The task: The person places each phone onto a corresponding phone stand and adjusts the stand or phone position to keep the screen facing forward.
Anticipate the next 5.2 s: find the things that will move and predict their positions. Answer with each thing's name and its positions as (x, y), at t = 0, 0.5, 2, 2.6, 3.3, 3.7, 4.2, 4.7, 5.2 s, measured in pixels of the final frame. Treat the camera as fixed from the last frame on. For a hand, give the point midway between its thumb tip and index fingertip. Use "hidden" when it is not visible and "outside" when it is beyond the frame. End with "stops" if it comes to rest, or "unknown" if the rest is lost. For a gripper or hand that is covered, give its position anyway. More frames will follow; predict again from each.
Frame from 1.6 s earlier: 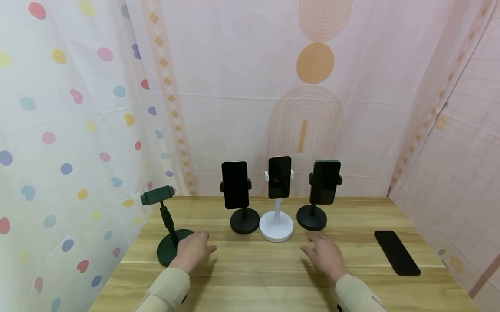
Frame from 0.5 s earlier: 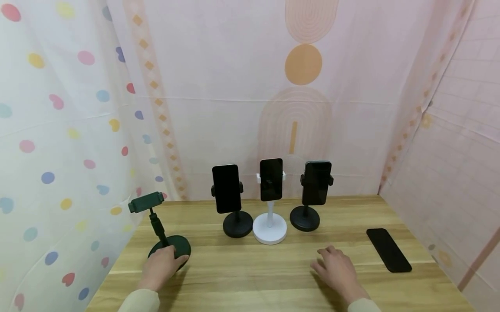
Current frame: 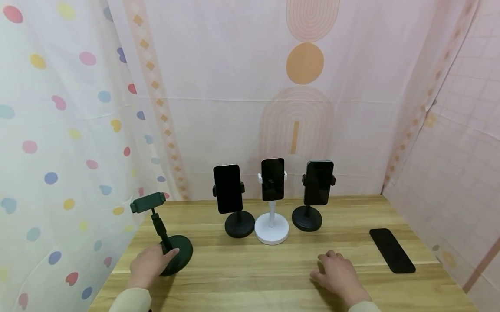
dark green phone stand: (160, 229) (161, 229) (184, 229) (207, 230) (232, 232) (243, 230) (250, 228) (262, 225) (264, 223)
left hand: (164, 252) (158, 237) (179, 235) (200, 237) (224, 238) (235, 235) (241, 231) (252, 229) (255, 229)

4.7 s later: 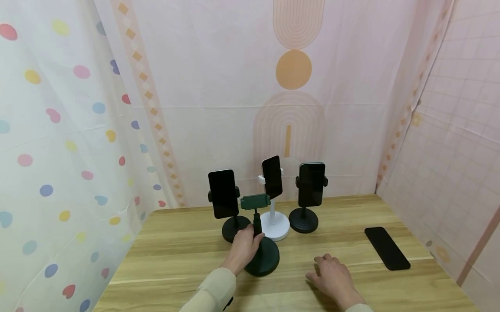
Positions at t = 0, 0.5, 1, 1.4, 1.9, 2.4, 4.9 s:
right hand: (299, 267) (298, 268) (299, 269) (303, 268) (311, 262) (319, 255) unknown

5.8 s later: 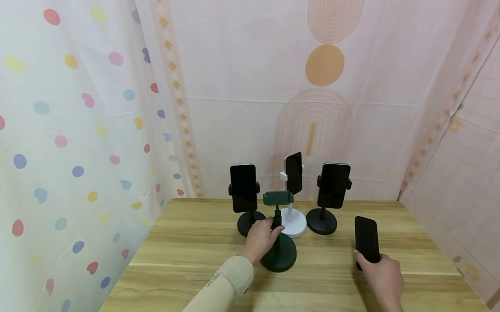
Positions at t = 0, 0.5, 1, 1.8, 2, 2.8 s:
black smartphone: (367, 242) (360, 231) (348, 223) (321, 217) (318, 216) (288, 206)
left hand: (268, 228) (268, 228) (267, 231) (260, 223) (255, 217) (257, 195)
right hand: (349, 255) (345, 242) (332, 235) (308, 227) (305, 226) (276, 217)

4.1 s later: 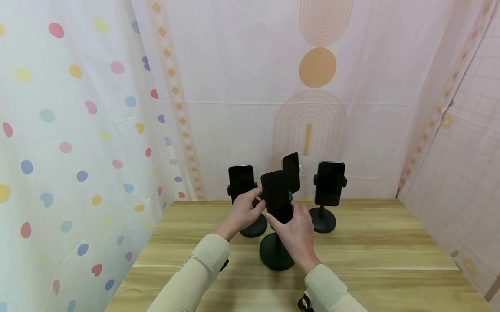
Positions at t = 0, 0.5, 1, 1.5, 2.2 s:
right hand: (266, 208) (269, 208) (271, 208) (277, 198) (273, 194)

